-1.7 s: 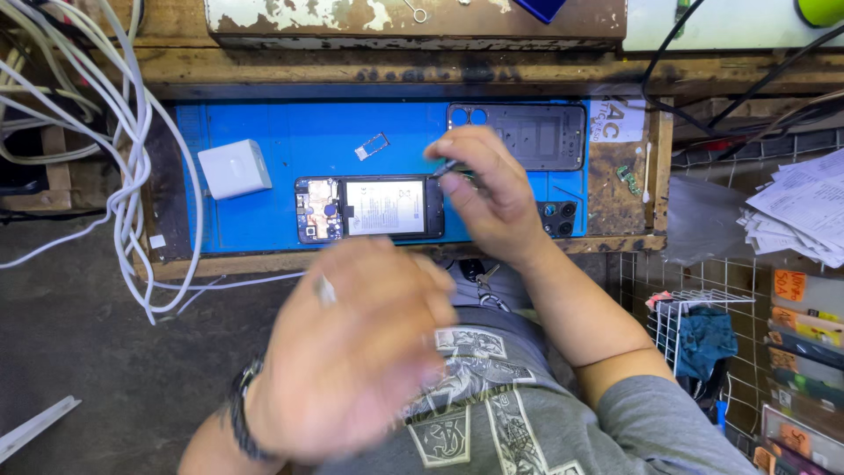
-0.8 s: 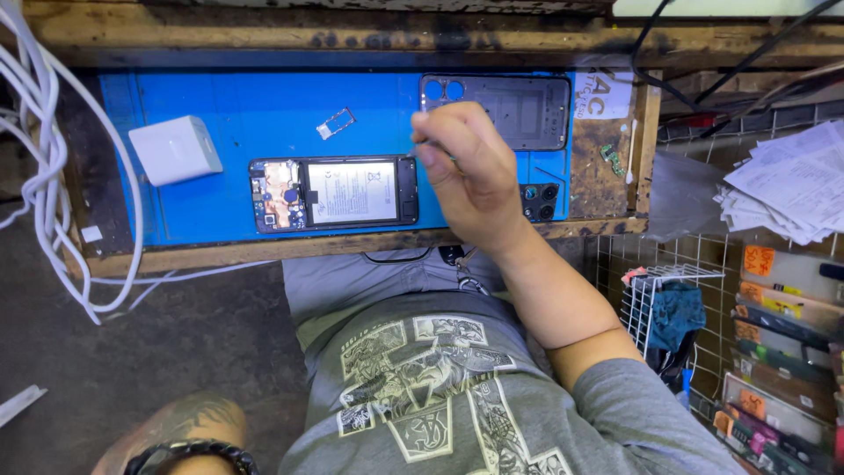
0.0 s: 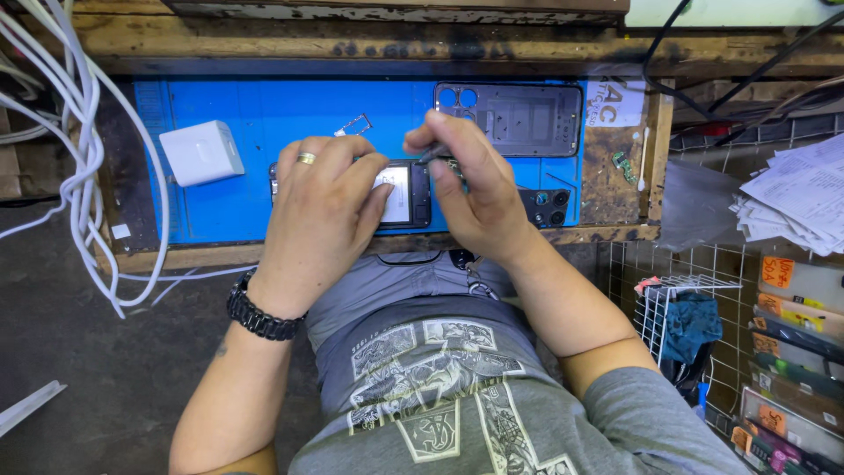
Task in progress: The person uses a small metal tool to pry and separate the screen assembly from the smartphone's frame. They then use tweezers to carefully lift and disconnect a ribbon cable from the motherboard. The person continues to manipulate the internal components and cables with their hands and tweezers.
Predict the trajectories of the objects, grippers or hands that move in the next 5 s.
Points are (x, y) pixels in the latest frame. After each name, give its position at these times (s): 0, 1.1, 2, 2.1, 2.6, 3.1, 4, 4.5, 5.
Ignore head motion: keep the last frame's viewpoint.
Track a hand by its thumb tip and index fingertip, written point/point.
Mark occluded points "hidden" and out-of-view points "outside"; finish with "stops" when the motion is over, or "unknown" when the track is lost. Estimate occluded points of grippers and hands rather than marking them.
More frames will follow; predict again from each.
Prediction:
small silver precision screwdriver: (440, 153) (523, 144) (454, 158) (448, 164) (440, 170) (447, 165) (460, 155) (455, 155) (431, 166)
left hand: (385, 194)/(383, 171) (445, 150)/(445, 138) (403, 202)/(399, 165) (403, 202)/(399, 165) (400, 197)/(398, 169) (398, 193)/(395, 167) stops
right hand: (429, 165)/(430, 123) (508, 156)/(577, 113) (440, 168)/(459, 138) (431, 173)/(446, 144) (425, 177)/(430, 148) (436, 167)/(438, 142) (452, 162)/(470, 121) (448, 162)/(463, 121) (434, 170)/(436, 145)

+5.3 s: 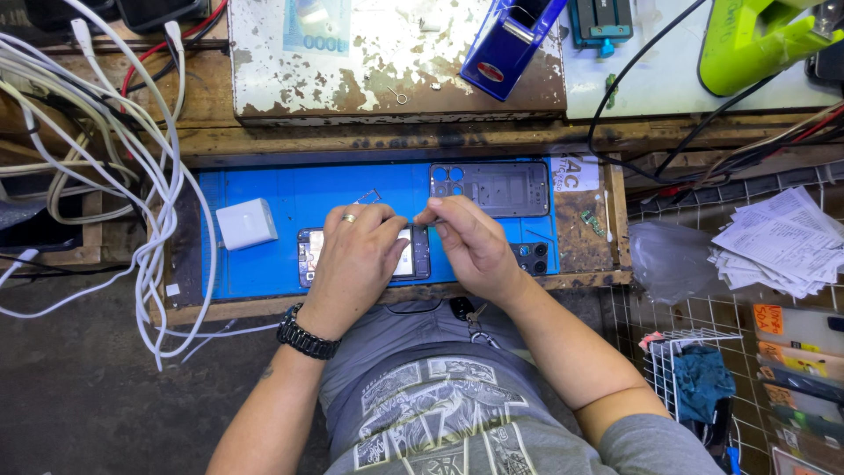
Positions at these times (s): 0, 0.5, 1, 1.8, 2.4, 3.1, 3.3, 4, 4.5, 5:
small silver precision screwdriver: (433, 222) (441, 219) (454, 221) (442, 228) hidden hidden hidden hidden (435, 241) (442, 240)
left hand: (406, 245)/(406, 224) (407, 246)/(407, 225) (413, 250)/(413, 229) (409, 258)/(408, 234) (415, 255)/(415, 233) (433, 362)/(429, 338) (435, 380)/(431, 353) (430, 370)/(425, 345) (400, 292)/(390, 267) (410, 268)/(405, 246)
right hand: (433, 231)/(429, 205) (435, 230)/(436, 199) (447, 230)/(461, 196) (435, 239)/(449, 208) (425, 249)/(422, 230) (422, 242)/(421, 220) (426, 247)/(424, 222) (435, 243)/(431, 223) (439, 255)/(438, 231) (442, 252)/(448, 225)

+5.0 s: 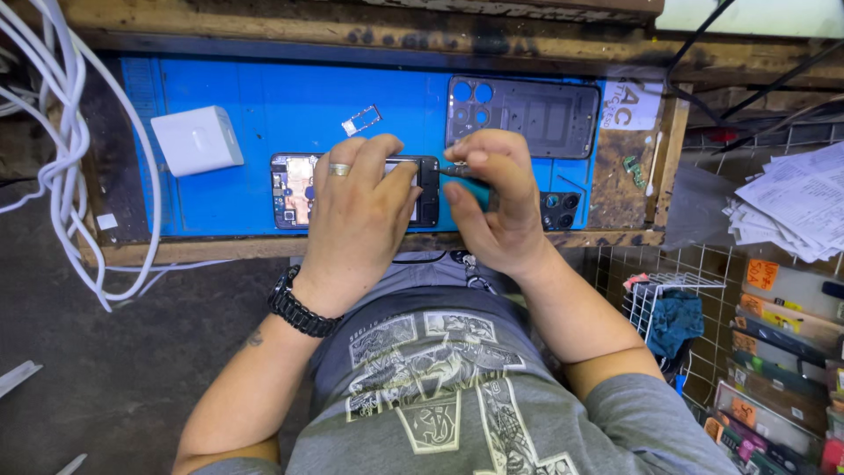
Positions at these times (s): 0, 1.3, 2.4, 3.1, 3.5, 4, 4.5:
small silver precision screwdriver: (463, 170) (554, 145) (483, 193) (449, 196) stops
left hand: (415, 199)/(411, 171) (450, 157)/(443, 160) (415, 217)/(406, 179) (422, 229)/(417, 183) stops
right hand: (458, 184)/(478, 152) (541, 152)/(617, 126) (464, 203)/(500, 169) (435, 206)/(451, 189) (446, 203)/(452, 184) (436, 207)/(450, 187) (438, 206)/(437, 196)

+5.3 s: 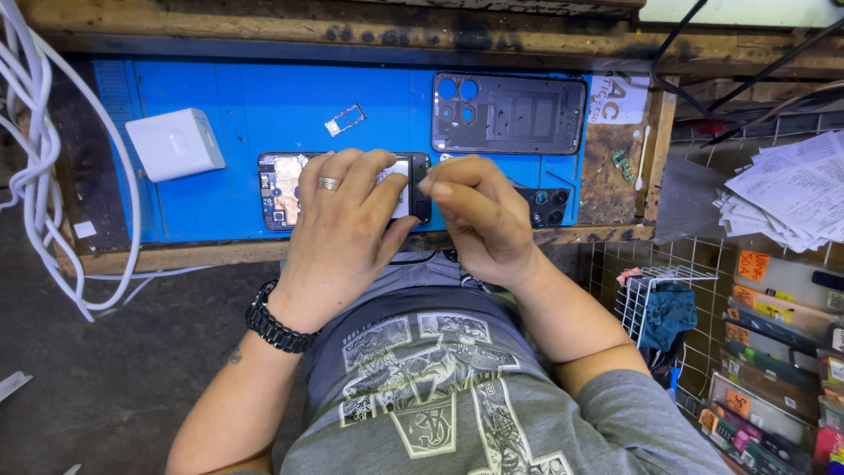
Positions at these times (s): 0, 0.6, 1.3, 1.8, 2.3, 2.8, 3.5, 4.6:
small silver precision screwdriver: (433, 191) (436, 192) (475, 191) (475, 190) (451, 194) (441, 196) (436, 201) (433, 195)
right hand: (432, 202)/(435, 187) (434, 204)/(444, 184) (467, 197)/(505, 172) (469, 197)/(504, 171) (446, 198)/(462, 183) (444, 202)/(453, 194) (431, 208)/(436, 201) (436, 199)/(438, 186)

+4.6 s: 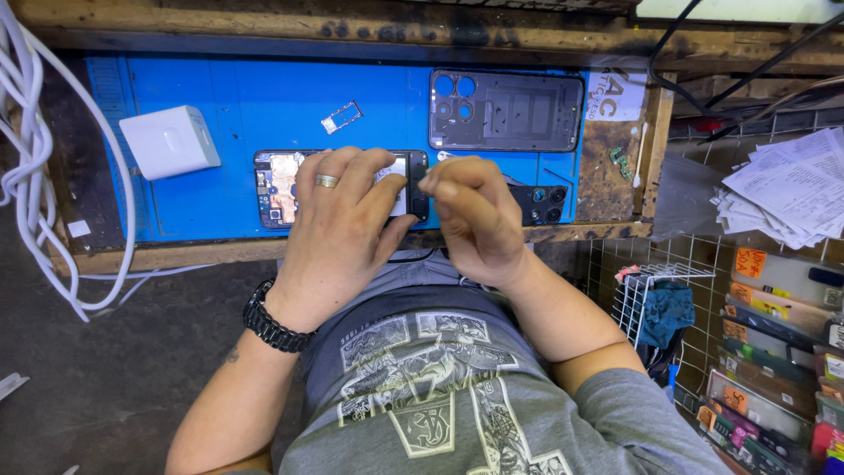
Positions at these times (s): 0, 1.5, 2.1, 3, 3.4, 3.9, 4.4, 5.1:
small silver precision screwdriver: (433, 193) (435, 192) (473, 187) (472, 196) (451, 199) (458, 196) (483, 194) (457, 193)
right hand: (436, 197)/(437, 183) (436, 195)/(446, 181) (463, 195)/(499, 164) (461, 203)/(492, 173) (440, 208)/(463, 190) (456, 197)/(463, 177) (466, 202)/(503, 176) (446, 200)/(459, 181)

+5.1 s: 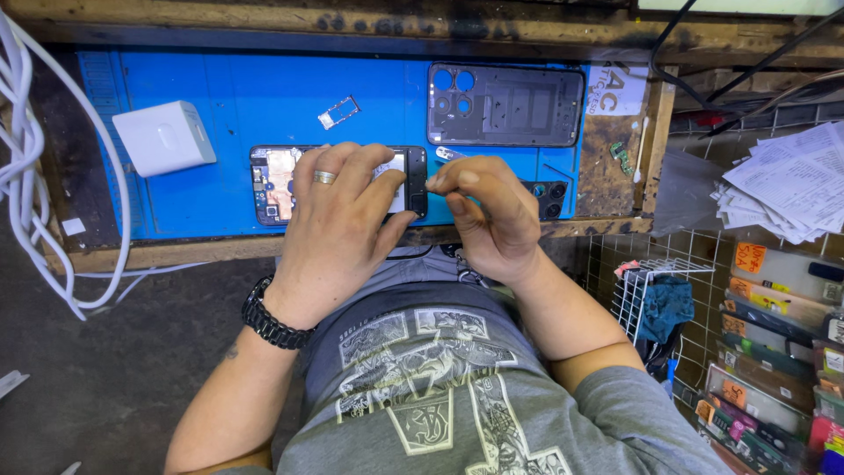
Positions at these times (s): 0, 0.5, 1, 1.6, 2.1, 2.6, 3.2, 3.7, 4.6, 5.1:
small silver precision screwdriver: (455, 190) (430, 196) (438, 196) (447, 197) (444, 190) (449, 195) (455, 191) (437, 195) (460, 188) (461, 193)
right hand: (444, 197)/(457, 178) (433, 202)/(433, 190) (431, 196)/(433, 178) (431, 201)/(453, 187) (443, 195)/(449, 174) (439, 205)/(461, 187) (455, 196)/(471, 173) (430, 218)/(447, 197) (451, 194)/(475, 163) (448, 199)/(477, 168)

